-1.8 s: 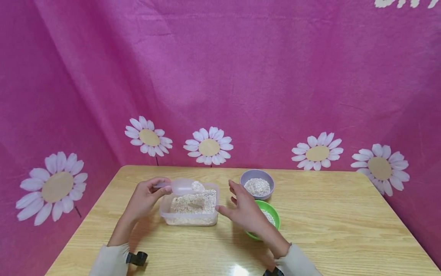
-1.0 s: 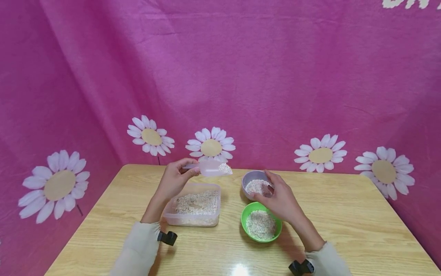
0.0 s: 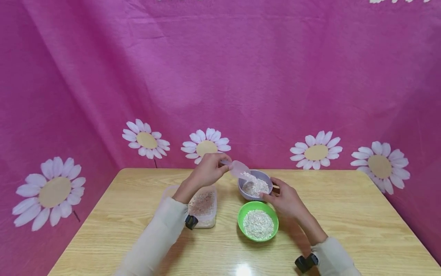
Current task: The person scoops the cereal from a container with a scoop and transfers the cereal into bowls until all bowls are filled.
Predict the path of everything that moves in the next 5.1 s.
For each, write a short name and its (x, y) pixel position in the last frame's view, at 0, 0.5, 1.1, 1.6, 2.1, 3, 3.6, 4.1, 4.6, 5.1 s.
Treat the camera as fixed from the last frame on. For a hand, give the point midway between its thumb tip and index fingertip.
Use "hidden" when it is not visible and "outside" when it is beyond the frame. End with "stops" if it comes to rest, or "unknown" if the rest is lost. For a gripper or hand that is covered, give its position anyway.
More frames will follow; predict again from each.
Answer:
translucent pale pink plastic scoop: (238, 169) (240, 162) (226, 171) (194, 183) (176, 193) (190, 199) (196, 201) (194, 200) (184, 193) (189, 180)
left hand: (235, 164) (236, 158) (220, 168) (190, 180) (172, 188) (188, 193) (194, 199) (192, 197) (179, 189) (182, 178)
right hand: (266, 184) (266, 184) (267, 180) (242, 188) (222, 200) (212, 202) (211, 202) (215, 200) (221, 194) (236, 187)

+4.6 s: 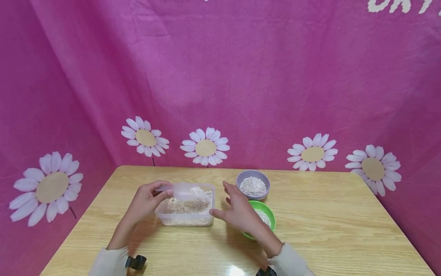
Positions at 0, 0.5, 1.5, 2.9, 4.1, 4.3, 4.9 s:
translucent pale pink plastic scoop: (183, 192) (188, 179) (229, 169) (238, 166) (193, 179) (185, 185) (174, 196)
left hand: (178, 187) (181, 176) (224, 165) (235, 162) (187, 176) (181, 182) (169, 193)
right hand: (220, 193) (234, 186) (261, 178) (263, 185) (246, 183) (239, 185) (217, 197)

